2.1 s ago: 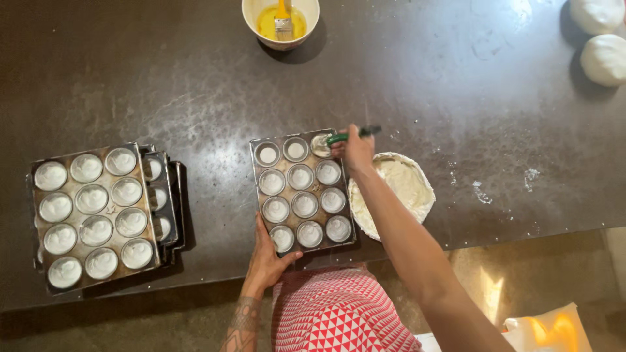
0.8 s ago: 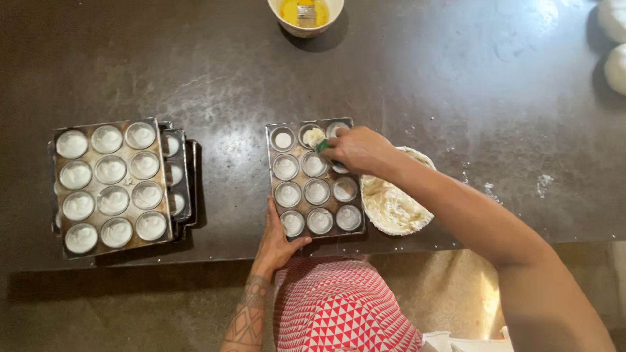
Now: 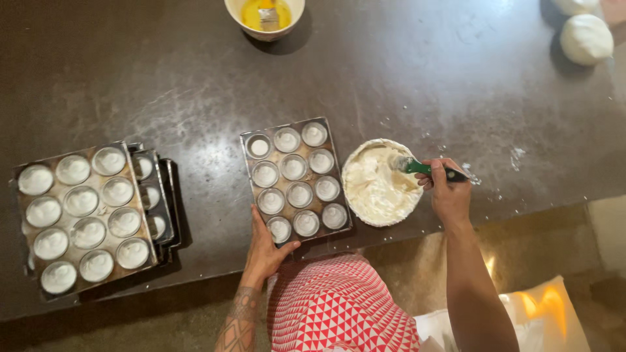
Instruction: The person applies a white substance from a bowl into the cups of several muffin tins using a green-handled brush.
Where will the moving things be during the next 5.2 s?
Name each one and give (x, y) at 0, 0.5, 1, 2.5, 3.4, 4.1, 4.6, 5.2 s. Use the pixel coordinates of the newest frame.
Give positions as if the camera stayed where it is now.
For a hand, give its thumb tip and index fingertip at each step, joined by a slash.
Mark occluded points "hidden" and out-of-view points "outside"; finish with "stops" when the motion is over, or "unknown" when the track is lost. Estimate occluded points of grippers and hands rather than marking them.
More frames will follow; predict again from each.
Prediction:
green-handled brush: (419, 167) (381, 173) (261, 153) (416, 157) (360, 181) (342, 190) (353, 206) (415, 208)
twelve-cup metal muffin tin: (296, 181) (296, 181) (296, 181) (250, 152) (76, 197) stops
left hand: (298, 244)/(250, 205) (298, 245)/(250, 206) (302, 245)/(255, 205) (244, 229)/(234, 210) (151, 235)/(133, 234) (127, 236)/(86, 243) (135, 263)/(93, 276) (304, 227)/(247, 188)
right hand: (435, 163)/(425, 163) (397, 172)/(393, 168) (259, 155)/(261, 151) (450, 170)/(427, 162) (386, 183)/(371, 177) (365, 191)/(351, 185) (375, 205)/(361, 201) (427, 208)/(421, 206)

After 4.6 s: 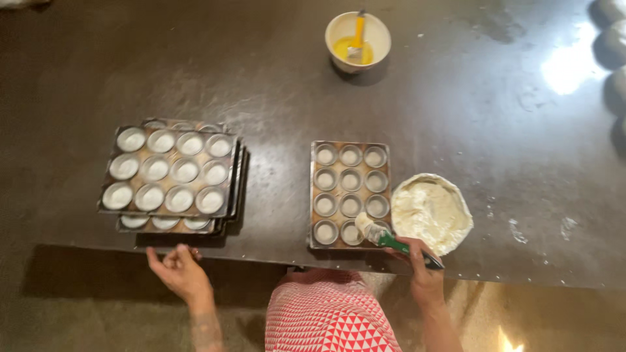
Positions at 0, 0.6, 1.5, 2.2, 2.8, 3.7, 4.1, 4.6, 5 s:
green-handled brush: (390, 242) (453, 259) (397, 255) (446, 242) (434, 234) (405, 239) (467, 217) (358, 242) (308, 233)
left hand: (182, 244)/(146, 246) (337, 253)/(294, 204) (329, 255)/(291, 208) (329, 258)/(293, 211) (330, 255)/(293, 212) (330, 257)/(296, 213) (329, 257)/(296, 215) (328, 255)/(295, 220) (327, 251)/(296, 218)
right hand: (413, 245)/(399, 240) (466, 263)/(459, 260) (420, 281)/(400, 263) (477, 247)/(460, 241) (437, 241)/(433, 232) (437, 244)/(417, 237) (466, 210)/(466, 212) (373, 260)/(362, 245) (312, 246)/(312, 235)

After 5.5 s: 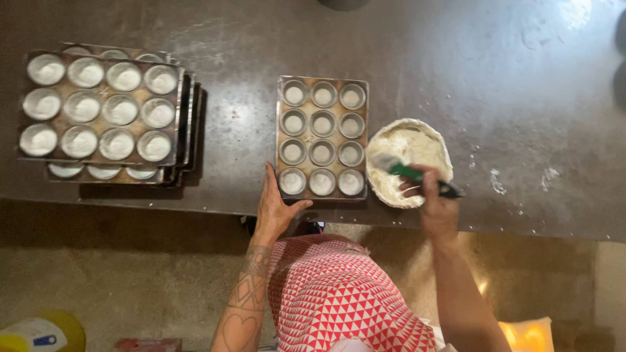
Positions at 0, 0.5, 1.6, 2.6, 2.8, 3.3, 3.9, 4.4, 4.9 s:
green-handled brush: (407, 172) (443, 166) (451, 167) (320, 164) (335, 144) (458, 167) (326, 173) (310, 145) (452, 159)
right hand: (430, 171)/(411, 165) (439, 157)/(440, 157) (472, 164)/(455, 162) (323, 177)/(323, 171) (339, 133)/(333, 145) (461, 163)/(458, 160) (359, 192)/(326, 182) (314, 131)/(306, 141) (461, 157)/(454, 156)

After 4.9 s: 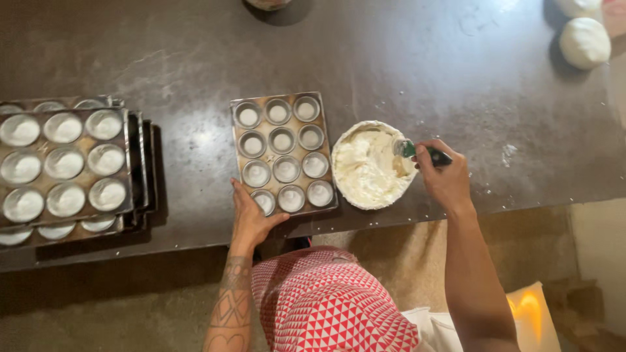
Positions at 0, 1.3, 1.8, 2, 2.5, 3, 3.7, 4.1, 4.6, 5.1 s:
green-handled brush: (416, 151) (382, 141) (437, 137) (438, 142) (413, 147) (321, 161) (341, 148) (419, 150) (322, 146) (257, 131)
left hand: (287, 216)/(233, 180) (291, 216)/(233, 174) (167, 289)/(152, 293) (195, 285)/(182, 289) (195, 274)/(184, 278) (218, 280)/(208, 280) (271, 218)/(233, 176) (282, 218)/(238, 173) (283, 220)/(233, 174) (287, 220)/(238, 174)
right hand: (423, 148)/(417, 147) (409, 143)/(388, 137) (462, 138)/(446, 133) (461, 140)/(445, 137) (423, 141)/(414, 141) (336, 173)/(331, 157) (369, 156)/(348, 145) (429, 147)/(425, 151) (337, 157)/(336, 148) (245, 144)/(246, 140)

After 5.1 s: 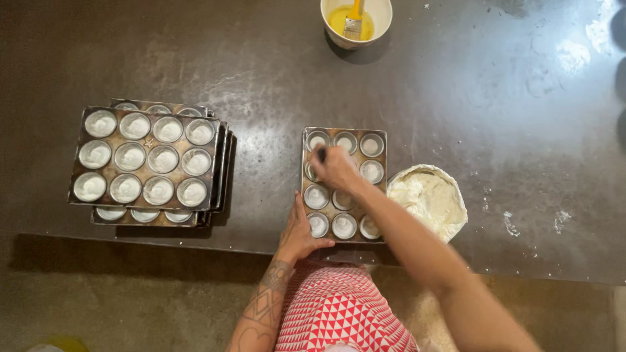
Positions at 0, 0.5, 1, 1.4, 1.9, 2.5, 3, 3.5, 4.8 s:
green-handled brush: (321, 156) (454, 191) (455, 185) (387, 152) (410, 148) (428, 219) (441, 223) (454, 198) (469, 188)
right hand: (308, 167)/(308, 163) (476, 189)/(461, 188) (457, 180)/(456, 181) (401, 171)/(388, 158) (432, 154)/(416, 147) (451, 226)/(437, 218) (453, 226)/(448, 221) (449, 193)/(452, 190) (480, 186)/(472, 186)

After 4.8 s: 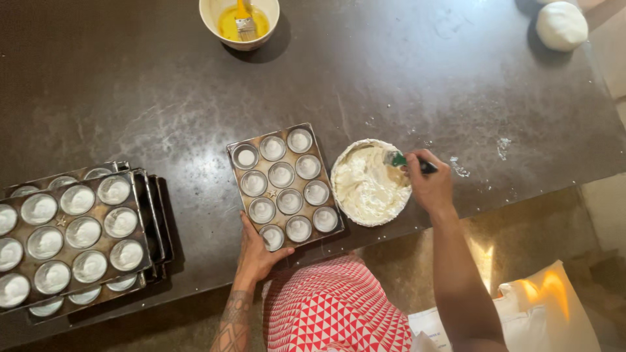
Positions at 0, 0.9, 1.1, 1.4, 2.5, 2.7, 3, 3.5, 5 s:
green-handled brush: (404, 160) (250, 164) (256, 138) (315, 159) (365, 155) (336, 177) (341, 190) (341, 204) (336, 219)
twelve-cup metal muffin tin: (286, 188) (286, 188) (286, 188) (282, 189) (92, 211) (77, 197) (82, 206) (3, 287) (3, 287)
left hand: (294, 251)/(239, 211) (295, 251)/(241, 212) (294, 250)/(240, 211) (294, 251)/(239, 212) (49, 307)/(50, 296) (20, 284)/(23, 273) (34, 287)/(35, 285) (260, 252)/(206, 232) (287, 235)/(228, 206)
right hand: (412, 157)/(407, 158) (261, 170)/(256, 166) (250, 129)/(251, 137) (338, 162)/(320, 155) (389, 160)/(375, 148) (352, 182)/(342, 169) (366, 189)/(350, 185) (362, 200)/(348, 199) (364, 243)/(359, 234)

